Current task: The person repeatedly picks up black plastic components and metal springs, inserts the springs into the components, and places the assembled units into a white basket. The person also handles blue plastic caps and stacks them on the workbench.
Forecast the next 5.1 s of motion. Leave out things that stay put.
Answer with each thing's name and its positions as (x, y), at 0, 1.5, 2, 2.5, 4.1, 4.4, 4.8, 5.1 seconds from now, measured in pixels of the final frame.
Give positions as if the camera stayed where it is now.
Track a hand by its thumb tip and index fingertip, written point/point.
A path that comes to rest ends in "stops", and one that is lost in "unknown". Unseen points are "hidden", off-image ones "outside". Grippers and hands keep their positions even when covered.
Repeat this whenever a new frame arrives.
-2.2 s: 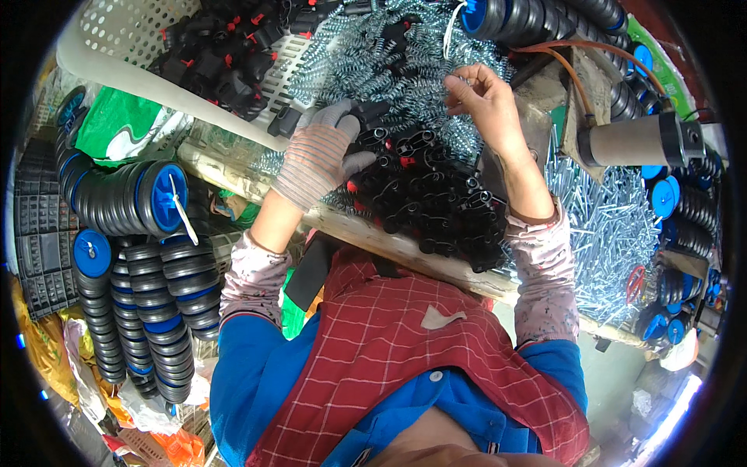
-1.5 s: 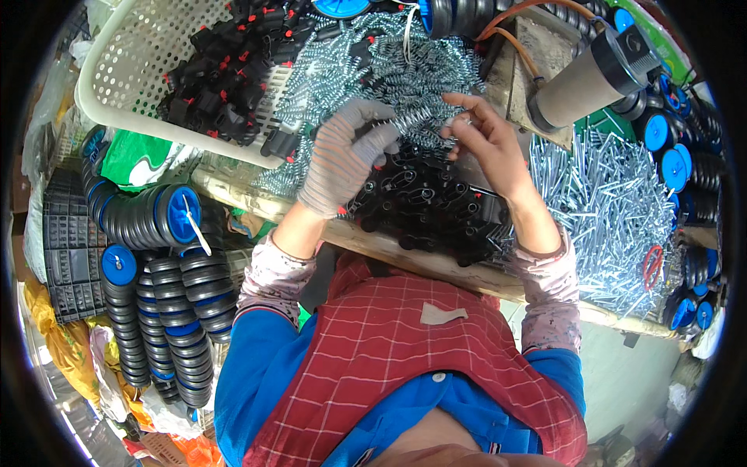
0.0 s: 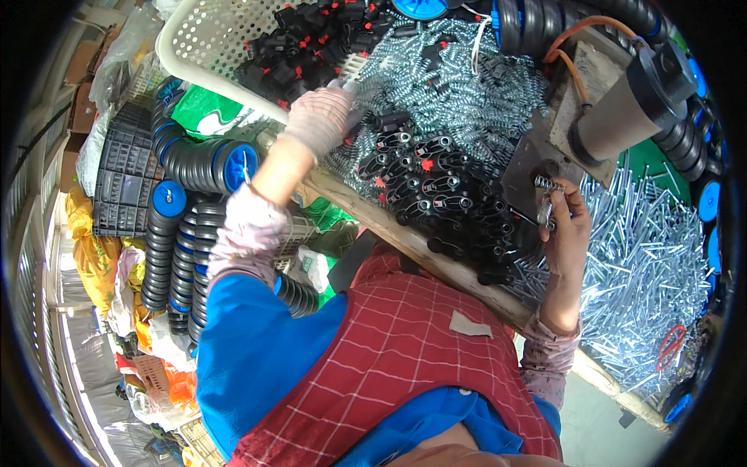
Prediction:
black plastic housing: (353, 120) (482, 212) (463, 206) stops
black plastic housings: hidden hidden hidden hidden (437, 115) (442, 119) (419, 98) (427, 96)
metal coil spring: (546, 183) (509, 212) (541, 221) (537, 224) (501, 153) (450, 99) (440, 91) hidden
left hand: (361, 121)/(357, 96) (475, 231)/(478, 201) (347, 42)/(331, 36) (355, 44)/(341, 36) (426, 124)/(429, 102) (436, 134)/(435, 110) (419, 103)/(416, 82) (432, 111)/(423, 97)
right hand: (553, 190)/(550, 180) (499, 222)/(498, 193) (551, 211)/(549, 200) (544, 216)/(543, 206) (502, 160)/(502, 148) (449, 108)/(450, 95) (452, 101)/(451, 89) (446, 71)/(439, 55)

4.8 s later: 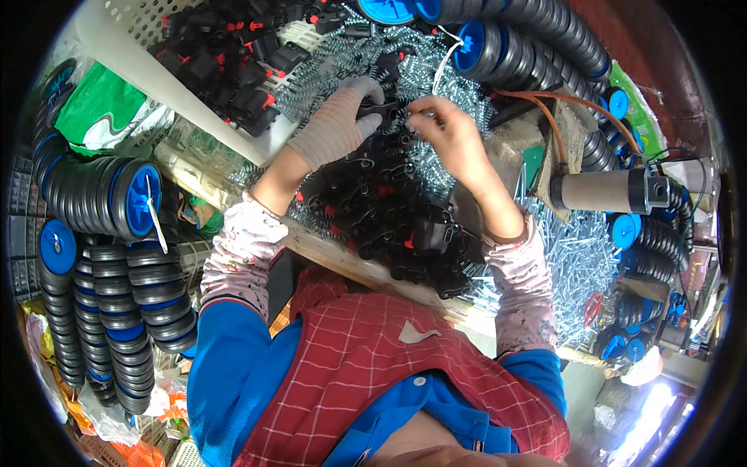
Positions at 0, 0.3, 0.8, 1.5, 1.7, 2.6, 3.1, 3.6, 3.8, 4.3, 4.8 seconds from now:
black plastic housings: hidden hidden hidden hidden hidden (430, 247) (426, 257) (397, 198) (399, 197) (409, 218) (402, 199)
metal coil spring: hidden hidden hidden hidden hidden hidden hidden (433, 117) (468, 159) (450, 212) (470, 205)
left hand: (375, 120)/(375, 96) (385, 130)/(377, 112) (385, 135)/(372, 123) (307, 68)/(282, 57) (311, 68)/(290, 52) (420, 262)/(424, 217) (421, 270)/(432, 228) (395, 218)/(398, 185) (397, 211)/(401, 180) (413, 232)/(415, 199) (412, 217)/(410, 182)
right hand: (416, 124)/(414, 110) (417, 92)/(411, 73) (393, 124)/(373, 90) (332, 30)/(336, 22) (335, 27)/(336, 12) (474, 196)/(464, 182) (457, 229)/(419, 211) (444, 124)/(446, 112) (469, 159)/(458, 153) (435, 222)/(442, 202) (465, 212)/(469, 194)

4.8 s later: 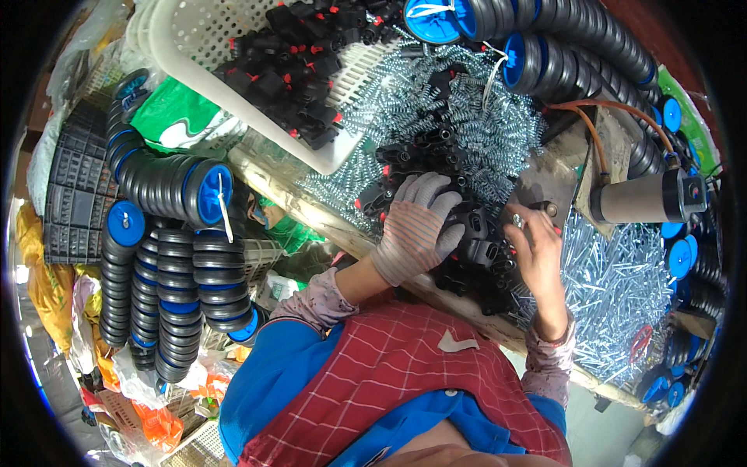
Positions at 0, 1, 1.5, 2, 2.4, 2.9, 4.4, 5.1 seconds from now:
black plastic housings: hidden hidden hidden hidden (421, 143) (426, 181) (428, 178) (431, 177)
metal coil spring: (517, 221) (531, 254) (533, 255) (537, 246) (525, 231) (446, 161) hidden hidden
left hand: (458, 228)/(456, 194) (333, 49)/(339, 37) (317, 63)/(331, 43) (346, 67)/(350, 28) (419, 166)/(417, 102) (411, 199)/(426, 146) (433, 203)/(427, 150) (421, 235)/(413, 164)
right hand: (512, 228)/(516, 209) (523, 261)/(531, 245) (527, 261)/(535, 247) (531, 250)/(536, 234) (525, 240)/(534, 233) (457, 170)/(454, 151) (489, 166)/(489, 151) (564, 386)/(566, 385)

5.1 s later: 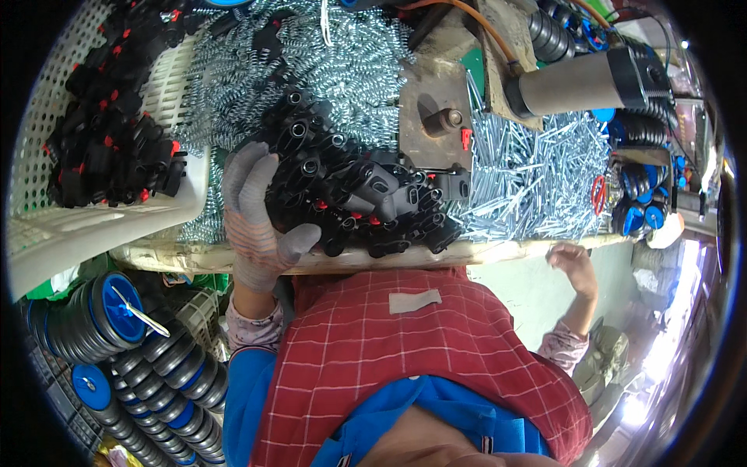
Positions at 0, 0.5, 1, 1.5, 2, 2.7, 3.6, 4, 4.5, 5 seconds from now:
black plastic housing with red tab: hidden hidden hidden hidden hidden hidden (344, 166) (387, 199) (422, 233) (435, 206)
black plastic housing with red tab: hidden hidden hidden hidden hidden hidden (409, 120) (422, 131) (465, 195) (503, 213)
metal coil spring: hidden hidden hidden hidden hidden hidden (455, 145) (451, 150) (479, 192) (539, 172)
left hand: (323, 229)/(270, 156) (274, 250)/(236, 202) (151, 37)/(135, 31) (164, 60)/(144, 41) (172, 76)/(146, 87) (194, 30)/(172, 38) (317, 159)/(373, 130) (382, 195)/(395, 147) (409, 225)/(450, 206) (454, 222)/(453, 187)
right hand: (548, 264)/(548, 262) (411, 141)/(405, 119) (381, 142)/(376, 127) (385, 151)/(378, 141) (392, 138)/(368, 132) (413, 142)/(408, 139) (461, 153)/(453, 123) (447, 166)/(457, 139) (476, 200)/(488, 183) (548, 184)/(542, 164)

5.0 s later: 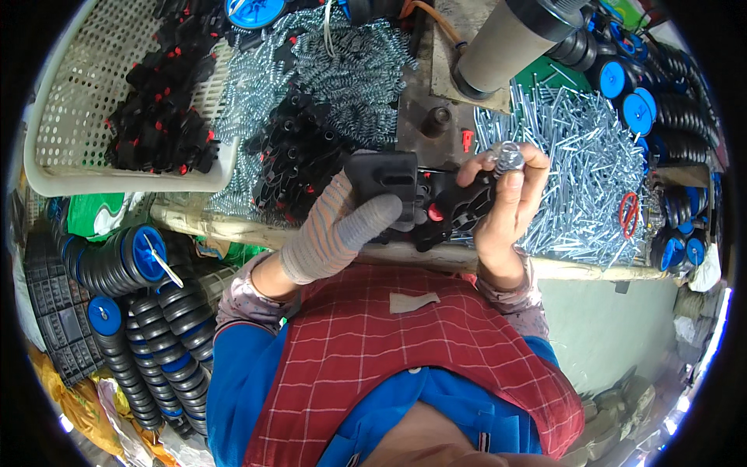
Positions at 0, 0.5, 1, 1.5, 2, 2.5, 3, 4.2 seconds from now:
black plastic housing with red tab: (383, 187) (424, 206) (457, 210) (427, 249) (430, 248) (427, 215) (434, 231) (354, 218)
black plastic housing with red tab: (462, 202) (464, 214) (475, 230) (430, 272) (436, 269) (425, 236) (436, 246) (369, 239)
metal coil spring: (505, 159) (502, 163) (519, 202) (461, 209) (455, 198) (462, 199) (459, 201) hidden
left hand: (393, 200)/(411, 173) (407, 182)/(422, 154) (473, 268)/(454, 187) (423, 293)/(437, 224) (427, 291)/(437, 226) (415, 249)/(424, 197) (429, 252)/(438, 207) (364, 239)/(336, 175)
right hand: (514, 171)/(513, 152) (508, 178)/(504, 153) (519, 220)/(527, 192) (468, 218)/(462, 204) (455, 204)/(452, 194) (465, 201)/(458, 193) (446, 208)/(460, 189) (405, 153)/(406, 145)

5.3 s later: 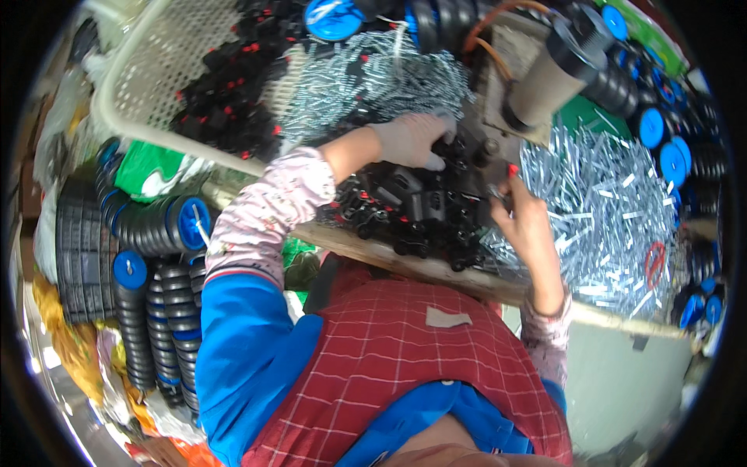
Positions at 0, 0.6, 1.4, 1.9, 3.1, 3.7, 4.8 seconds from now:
black plastic housings: hidden (290, 28) (329, 69) (373, 223) (300, 175) (318, 214) hidden
metal coil spring: (496, 198) (509, 195) (489, 199) (381, 200) hidden hidden hidden
left hand: (436, 166)/(443, 140) (296, 38)/(280, 24) (331, 92)/(317, 49) (348, 226)/(390, 184) (270, 167)/(293, 150) (278, 188)/(335, 172) (345, 21)/(355, 13)
right hand: (497, 199)/(505, 189) (508, 199)/(515, 191) (488, 208)/(491, 186) (401, 208)/(388, 185) (359, 77)/(355, 71) (363, 252)/(302, 189) (521, 215)/(529, 188)

